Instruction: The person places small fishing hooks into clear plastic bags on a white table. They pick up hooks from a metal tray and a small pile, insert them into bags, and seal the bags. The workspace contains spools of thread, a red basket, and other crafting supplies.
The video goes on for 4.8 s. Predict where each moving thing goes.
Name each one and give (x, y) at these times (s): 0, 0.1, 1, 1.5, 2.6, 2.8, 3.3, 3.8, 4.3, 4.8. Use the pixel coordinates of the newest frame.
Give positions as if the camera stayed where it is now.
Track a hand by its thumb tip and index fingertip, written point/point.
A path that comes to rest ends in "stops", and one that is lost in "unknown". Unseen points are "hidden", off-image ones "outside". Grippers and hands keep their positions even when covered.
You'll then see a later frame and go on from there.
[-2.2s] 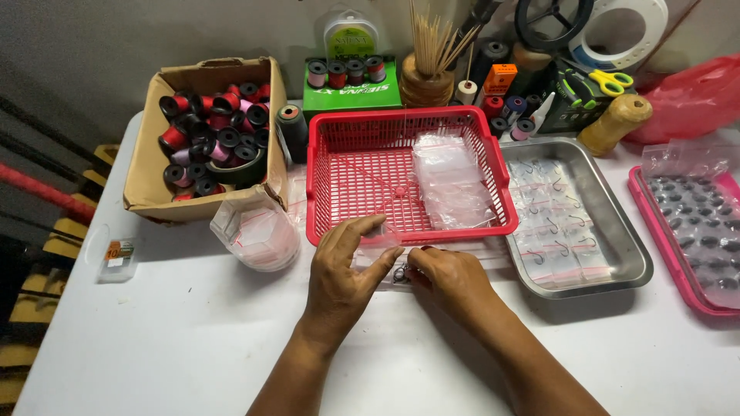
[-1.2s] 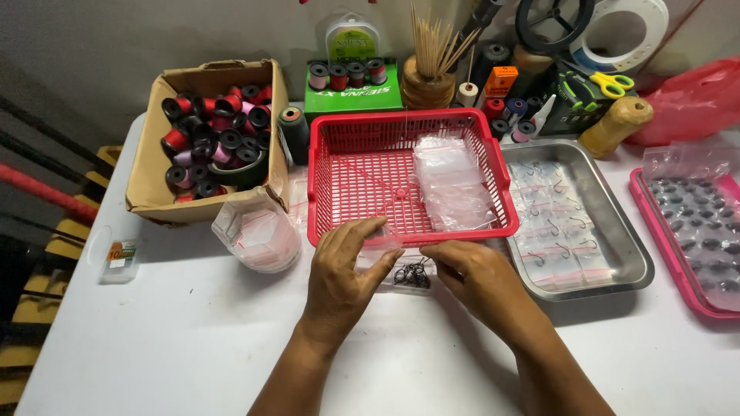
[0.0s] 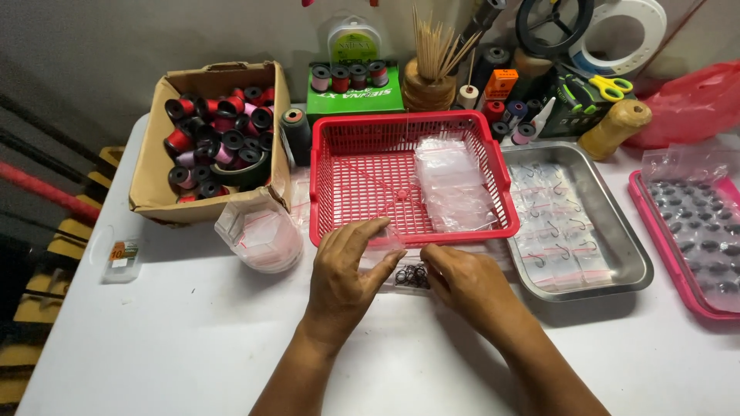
small clear zip bag: (383, 239) (384, 240) (386, 242) (401, 252) (412, 263) (411, 264) (410, 260) (411, 256) (416, 256) (418, 250)
black fishing hook: hidden hidden (420, 264) (441, 244) (427, 257) stops
left hand: (402, 252)/(389, 221) (402, 252)/(389, 220) (404, 254)/(393, 221) (414, 263)/(409, 231) (425, 273)/(423, 241) (423, 271)/(419, 239) (429, 271)/(418, 235) (418, 261)/(413, 233) (398, 244)/(398, 235) (408, 251)/(402, 248)
right hand: (430, 274)/(427, 264) (431, 272)/(426, 264) (423, 271)/(417, 260) (447, 243)/(442, 239) (434, 251)/(430, 276) (423, 271)/(419, 261) (430, 256)/(427, 260) (432, 256)/(426, 254) (435, 250)/(429, 251) (434, 251)/(430, 249)

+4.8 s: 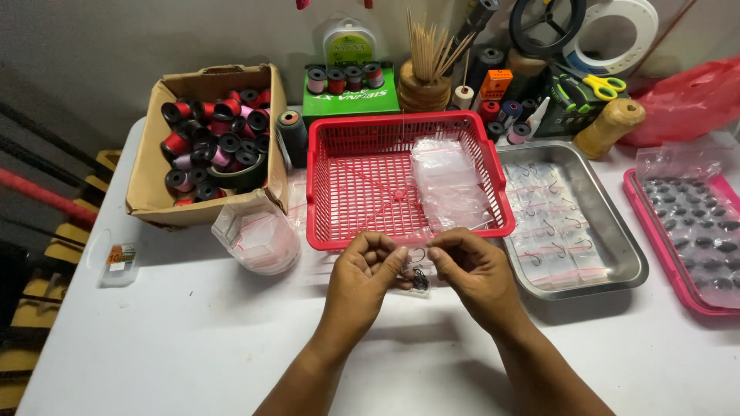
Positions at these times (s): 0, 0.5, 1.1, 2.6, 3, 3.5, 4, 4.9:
left hand: (403, 250)/(397, 247) (407, 252)/(399, 244) (407, 257)/(408, 255) (420, 264)/(421, 260) (413, 259)/(411, 243) (404, 253)/(409, 250) (407, 256)/(412, 253) (417, 260)/(422, 257)

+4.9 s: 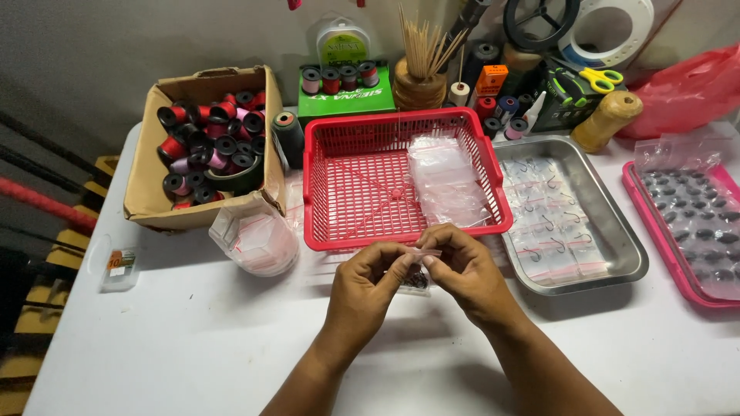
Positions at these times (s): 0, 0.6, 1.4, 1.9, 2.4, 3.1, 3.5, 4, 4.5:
small clear zip bag: (420, 255) (418, 255) (413, 237) (413, 260) (410, 255) (414, 256) (416, 256) (416, 255) (391, 243)
left hand: (412, 259)/(417, 256) (404, 257)/(408, 257) (404, 267)/(419, 241) (406, 258)/(411, 254) (404, 254)/(408, 248) (412, 262)/(418, 257) (411, 260)/(417, 257) (405, 257)/(411, 255) (377, 238)/(385, 239)
right hand: (424, 258)/(424, 253) (431, 254)/(433, 255) (420, 255)/(420, 243) (425, 255)/(422, 255) (418, 257)/(419, 247) (419, 259)/(419, 256) (420, 261)/(426, 257) (425, 258)/(431, 255) (442, 241)/(446, 238)

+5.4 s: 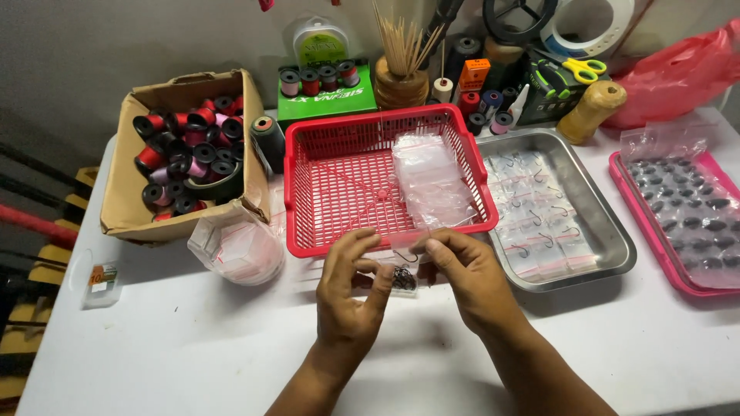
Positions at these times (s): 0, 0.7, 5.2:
small clear zip bag: (399, 248) (431, 277) hidden
left hand: (388, 269)/(378, 239) (430, 291)/(426, 285) (396, 374)/(411, 376)
right hand: (430, 244)/(415, 251) (453, 278)/(443, 269) (476, 322)/(508, 325)

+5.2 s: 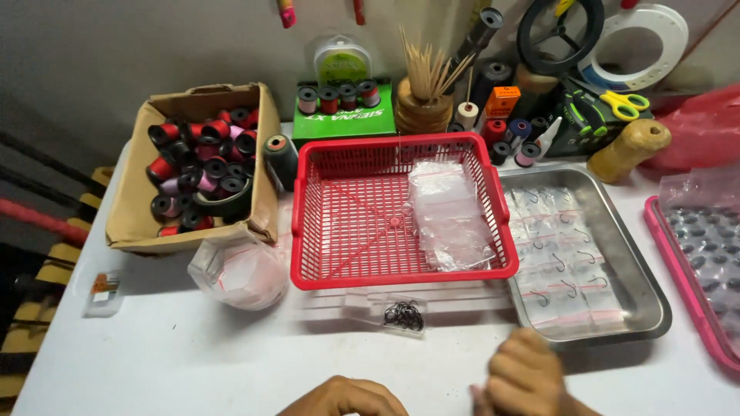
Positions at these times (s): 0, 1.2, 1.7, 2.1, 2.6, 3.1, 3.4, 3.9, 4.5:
small clear zip bag: hidden hidden hidden hidden (219, 241) (212, 236) (209, 234) (213, 245) (392, 273)
left hand: outside (224, 259)/(227, 252) (221, 261)/(219, 240) (217, 253)/(217, 253) (204, 246)/(205, 249) (200, 230)/(199, 232) (185, 234)/(192, 236) (217, 236)/(221, 225) (396, 288)/(390, 264)
right hand: (472, 384)/(508, 390) (318, 413)/(353, 415) (323, 412)/outside (323, 410)/(354, 415) (324, 407)/(355, 412) (326, 407)/(357, 411) (325, 407)/(358, 412) (285, 343)/(283, 315) (411, 279)/(412, 267)

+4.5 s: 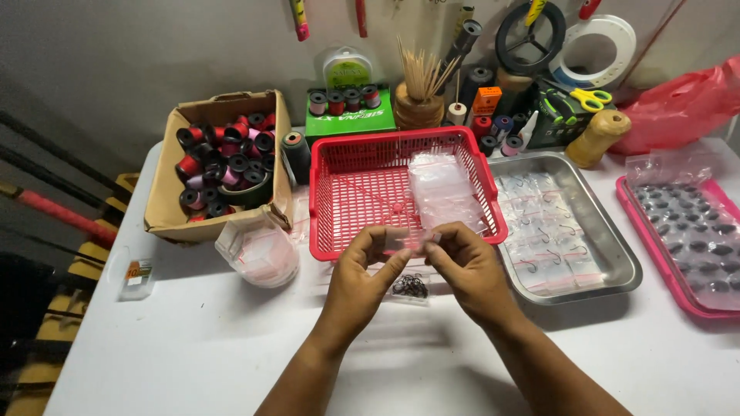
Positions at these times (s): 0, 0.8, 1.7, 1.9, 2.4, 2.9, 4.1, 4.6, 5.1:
small clear zip bag: (406, 243) (411, 265) (421, 265) (415, 263) (424, 266) (422, 267) (415, 266) (419, 252) (412, 272)
left hand: (411, 253)/(403, 235) (399, 265)/(399, 272) (413, 279)/(412, 272) (411, 277)/(408, 273) (407, 278)/(402, 273) (405, 276)/(403, 267) (399, 266)/(399, 259) (421, 285)/(401, 244) (424, 294)/(416, 256)
right hand: (423, 247)/(423, 238) (426, 260)/(423, 263) (444, 256)/(438, 255) (427, 273)/(431, 266) (433, 268)/(412, 270) (425, 277)/(405, 269) (423, 273)/(411, 269) (427, 263)/(419, 270) (404, 280)/(398, 295)

